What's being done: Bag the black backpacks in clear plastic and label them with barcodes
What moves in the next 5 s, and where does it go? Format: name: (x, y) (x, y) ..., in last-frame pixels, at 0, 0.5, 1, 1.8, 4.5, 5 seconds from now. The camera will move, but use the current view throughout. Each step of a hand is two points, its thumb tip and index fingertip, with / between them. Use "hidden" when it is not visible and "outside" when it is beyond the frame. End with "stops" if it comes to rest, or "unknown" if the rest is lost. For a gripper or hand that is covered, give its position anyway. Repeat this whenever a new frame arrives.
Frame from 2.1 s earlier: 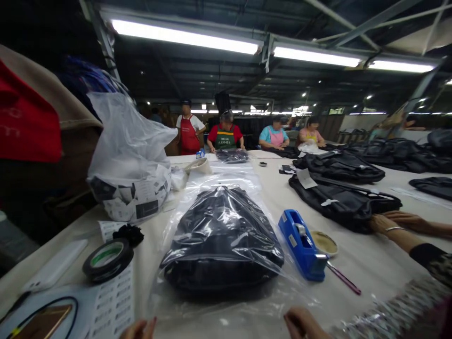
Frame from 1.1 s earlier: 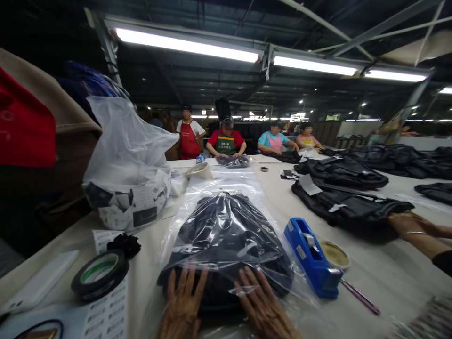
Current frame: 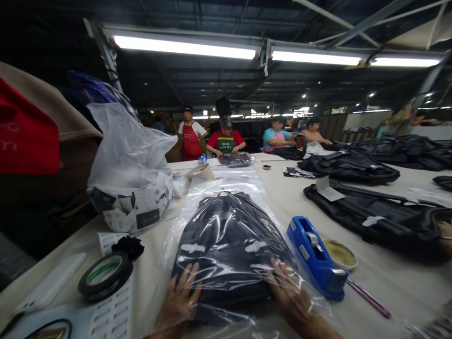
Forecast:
left hand: (195, 293)/(201, 283) (205, 295)/(213, 277) (203, 295)/(212, 273) (223, 291)/(233, 275) outside/(165, 321) (251, 316)/(265, 298)
right hand: (281, 286)/(264, 265) (284, 293)/(267, 267) (279, 281)/(267, 263) outside (323, 307)/(311, 302) (301, 303)/(287, 298)

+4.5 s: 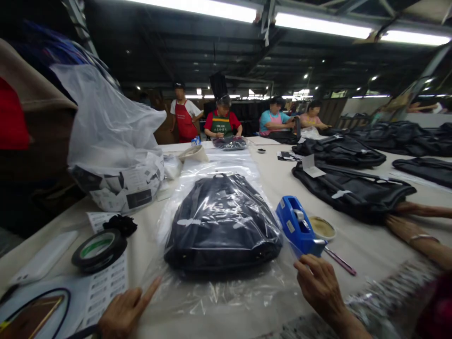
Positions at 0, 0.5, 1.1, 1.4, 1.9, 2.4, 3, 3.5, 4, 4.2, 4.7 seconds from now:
left hand: (133, 303)/(159, 287) (239, 281)/(252, 265) (259, 274)/(270, 259) (263, 281)/(269, 269) (262, 276)/(266, 265) (255, 257)/(263, 251) (256, 253)/(263, 243) (265, 275)/(262, 257) (260, 273)/(272, 266) (265, 276)/(270, 272) (258, 267)/(262, 266)
right hand: (303, 272)/(294, 268) (284, 269)/(272, 266) (298, 306)/(282, 295) (290, 296)/(278, 291) (269, 264)/(275, 270) (283, 271)/(286, 268) (287, 265)/(285, 267) (279, 262)/(281, 267) (284, 275)/(285, 279) (283, 269)/(282, 273) (281, 260)/(280, 266)

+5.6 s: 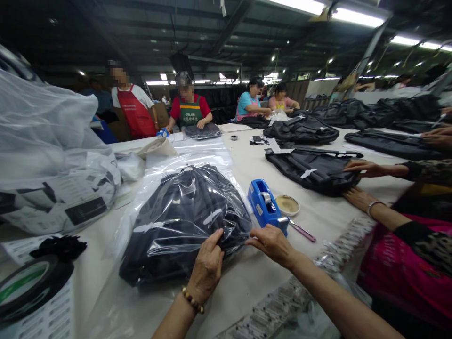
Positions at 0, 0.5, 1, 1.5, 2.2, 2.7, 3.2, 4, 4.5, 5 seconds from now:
strip of clear tape: hidden hidden hidden (291, 224) (238, 249) (226, 242) (225, 239) hidden hidden hidden
left hand: (219, 249)/(226, 248) (220, 249)/(226, 248) (220, 250)/(226, 246) (220, 250)/(226, 247) (220, 250)/(224, 251) (221, 250)/(225, 251) (219, 247)/(226, 245) (223, 253)/(226, 244) (116, 307)/(131, 290) (118, 281)/(117, 287)
right hand: (245, 241)/(252, 241) (264, 225)/(271, 224) (277, 207)/(281, 218) (291, 231)/(290, 237) (245, 256)/(246, 267) (233, 242)/(234, 251) (232, 237)/(232, 242) (228, 250)/(217, 243) (230, 249)/(219, 241) (232, 250)/(224, 238)

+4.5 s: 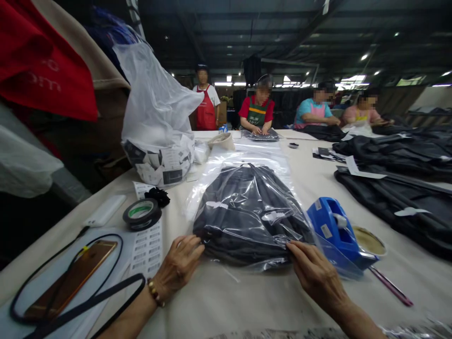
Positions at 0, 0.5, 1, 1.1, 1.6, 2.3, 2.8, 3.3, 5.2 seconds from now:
clear plastic bag: (251, 222) (250, 218) (247, 222) (248, 221) (246, 224) (245, 226) (244, 224) (242, 225) (243, 221)
left hand: (195, 255)/(205, 249) (195, 236)/(194, 241) (193, 226)/(190, 231) (192, 226)/(190, 231) (203, 252)/(205, 256) (208, 280)/(203, 256) (187, 255)/(189, 261) (187, 245)/(182, 250) (201, 251)/(204, 242)
right hand: (296, 256)/(285, 243) (295, 258)/(288, 243) (291, 257)/(286, 243) (292, 257)/(287, 243) (292, 257)/(287, 243) (241, 287)/(228, 272) (221, 265)/(224, 274) (219, 259)/(229, 267) (354, 239)/(357, 244)

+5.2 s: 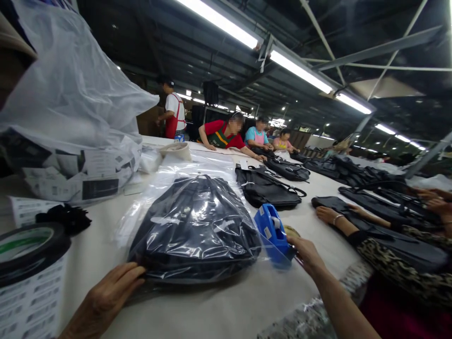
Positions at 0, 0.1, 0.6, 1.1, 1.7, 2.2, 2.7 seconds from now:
clear plastic bag: (196, 235) (196, 235) (196, 235) (195, 238) (186, 237) (186, 237) (187, 232)
strip of clear tape: (290, 246) (291, 246) (288, 266) (229, 270) (147, 275) (152, 268) hidden
left hand: (138, 286)/(143, 273) (140, 287)/(144, 273) (140, 282)/(144, 273) (140, 277)/(145, 275) (140, 276)/(146, 276) (143, 274)/(145, 280) (134, 281)/(141, 287)
right hand: (285, 236)/(286, 239) (288, 236)/(289, 239) (294, 264)/(293, 267) unknown

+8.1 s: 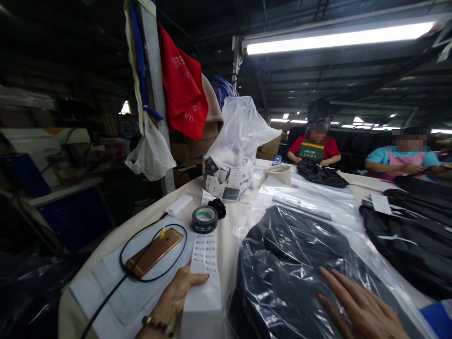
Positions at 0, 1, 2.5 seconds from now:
barcode sticker sheet: (204, 268) (200, 259) (232, 232)
small barcode label: hidden (207, 249) (316, 223)
left hand: (210, 280)/(210, 270) (207, 268)/(212, 257) (317, 219)/(308, 223)
right hand: (322, 307)/(315, 275) (209, 252)/(208, 255) (302, 277)/(293, 247)

